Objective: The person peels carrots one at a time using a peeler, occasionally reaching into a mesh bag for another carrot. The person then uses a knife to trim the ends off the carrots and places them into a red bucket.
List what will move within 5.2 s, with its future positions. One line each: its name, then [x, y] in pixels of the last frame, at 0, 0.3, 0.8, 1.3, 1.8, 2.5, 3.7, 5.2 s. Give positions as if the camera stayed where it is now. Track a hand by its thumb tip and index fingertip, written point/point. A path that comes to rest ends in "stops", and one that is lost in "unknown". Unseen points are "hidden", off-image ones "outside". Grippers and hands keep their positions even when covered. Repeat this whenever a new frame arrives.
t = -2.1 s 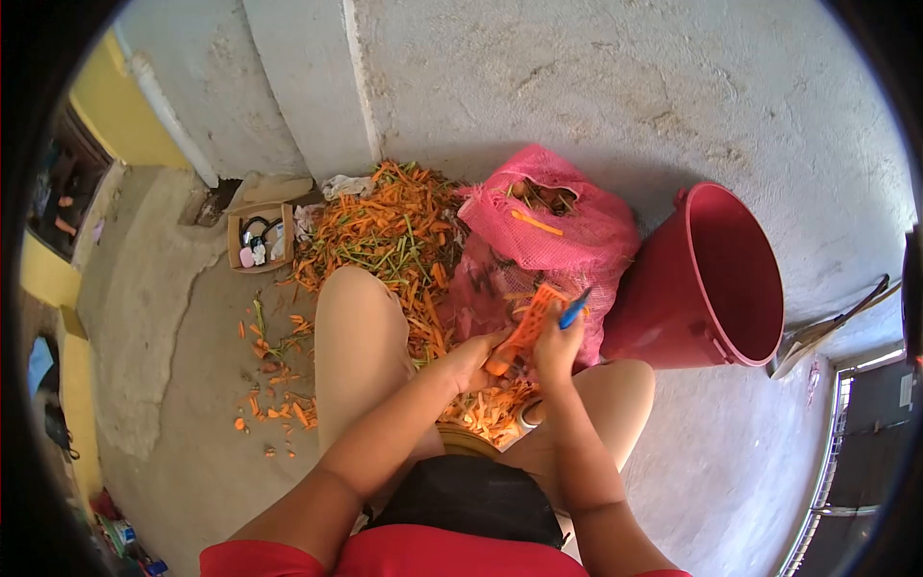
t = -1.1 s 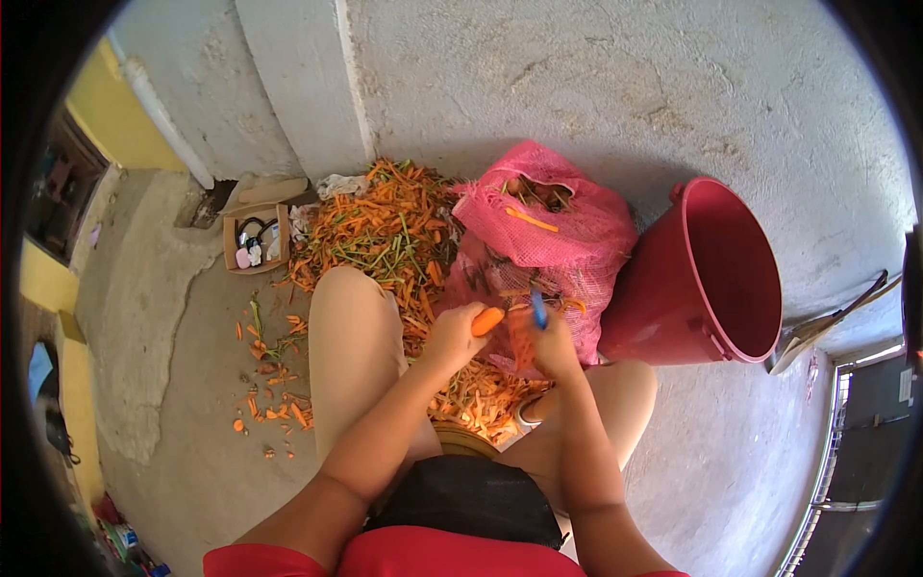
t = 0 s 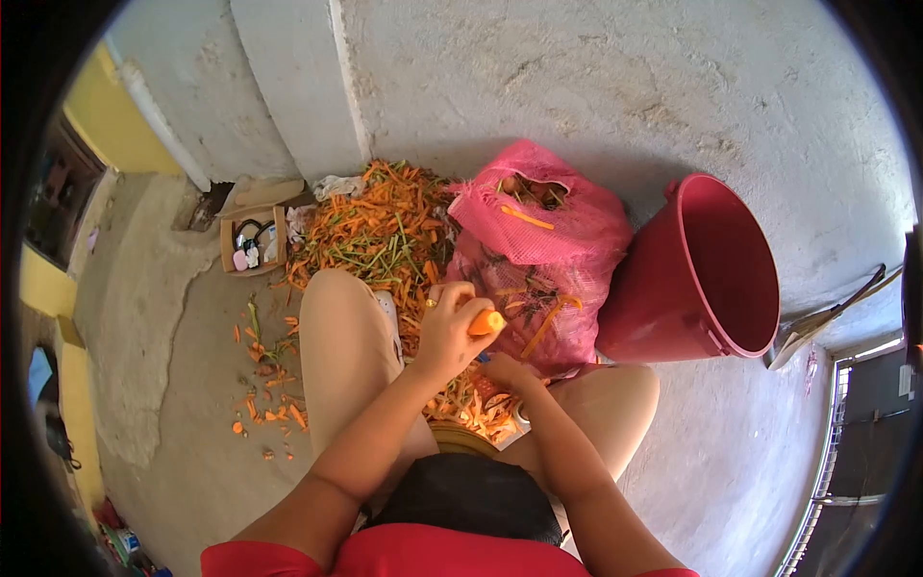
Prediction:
small peeled carrot: [485, 323] [505, 338] [483, 319] [467, 306] [484, 330] [625, 262] hidden hidden
orange plastic peeler: [492, 392] [495, 379] [502, 350] hidden hidden [615, 302] [593, 285] [593, 292]
blue-handled knife: [485, 356] [485, 298] [516, 311] [495, 331] [497, 358] [653, 271] [607, 257] [610, 264]
left hand: [492, 323]/[486, 306] [513, 348]/[511, 323] [487, 334]/[481, 309] [470, 314]/[460, 300] [486, 332]/[483, 315] [480, 320]/[483, 291] [556, 195]/[553, 196] [524, 122]/[505, 88]
right hand: [482, 368]/[486, 375] [476, 329]/[466, 332] [507, 322]/[510, 315] [499, 348]/[504, 348] [489, 359]/[499, 365] [631, 278]/[626, 274] [600, 261]/[600, 265] [603, 269]/[603, 277]

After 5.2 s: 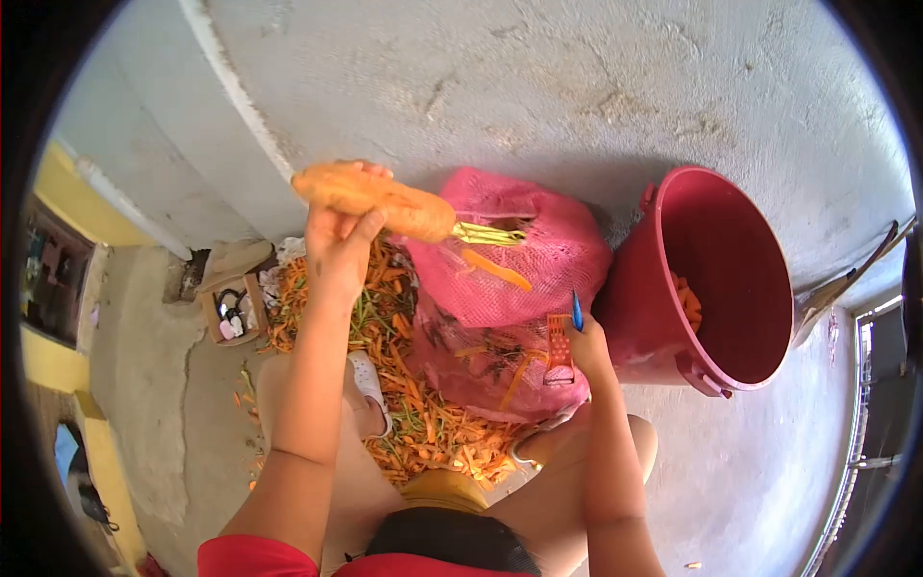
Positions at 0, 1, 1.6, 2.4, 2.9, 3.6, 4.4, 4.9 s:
large carrot: [378, 202] [356, 406] [352, 405] [431, 452] [435, 453] [433, 433] [437, 448] [422, 443]
orange plastic peeler: [558, 348] [417, 476] [437, 456] [438, 439] [425, 445] [470, 400] [513, 348] [425, 419]
blue-handled knife: [577, 310] [432, 429] [453, 416] [488, 414] [453, 398] [518, 374] [554, 306] [469, 395]
left hand: [382, 208]/[356, 162] [326, 391]/[325, 389] [307, 374]/[319, 379] [434, 419]/[455, 427] [436, 416]/[454, 426] [424, 399]/[448, 413] [432, 421]/[454, 443] [419, 398]/[441, 410]
right hand: [567, 320]/[570, 326] [418, 452]/[420, 463] [441, 435]/[440, 448] [463, 410]/[458, 419] [439, 420]/[448, 418] [478, 380]/[483, 383] [531, 324]/[544, 334] [435, 396]/[446, 396]

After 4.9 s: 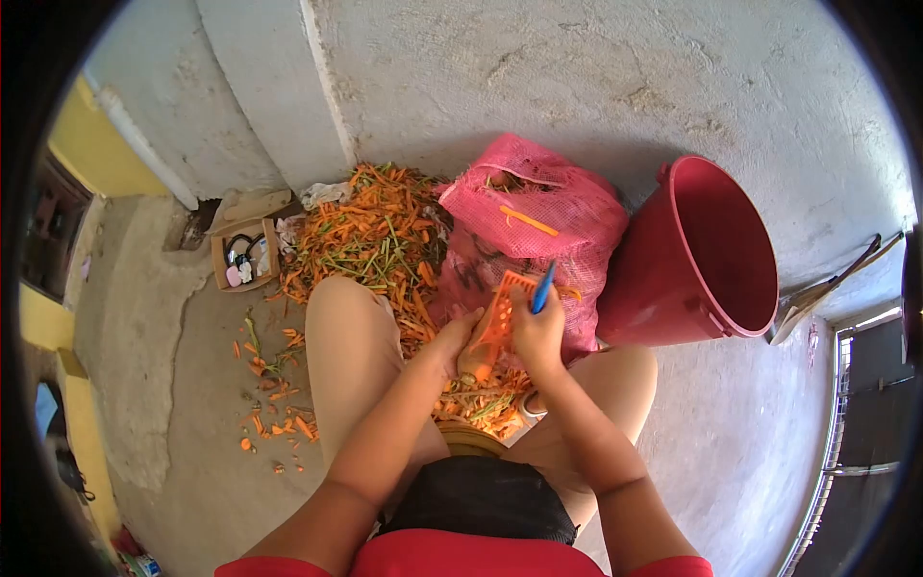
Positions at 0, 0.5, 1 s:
large carrot: [479, 353] [501, 357] [482, 357]
orange plastic peeler: [500, 313] [583, 273] [487, 326]
blue-handled knife: [544, 288] [624, 239] [522, 291]
left hand: [482, 306]/[500, 320] [499, 323]/[513, 351] [482, 305]/[499, 317]
right hand: [515, 288]/[521, 291] [604, 248]/[610, 257] [501, 297]/[509, 293]

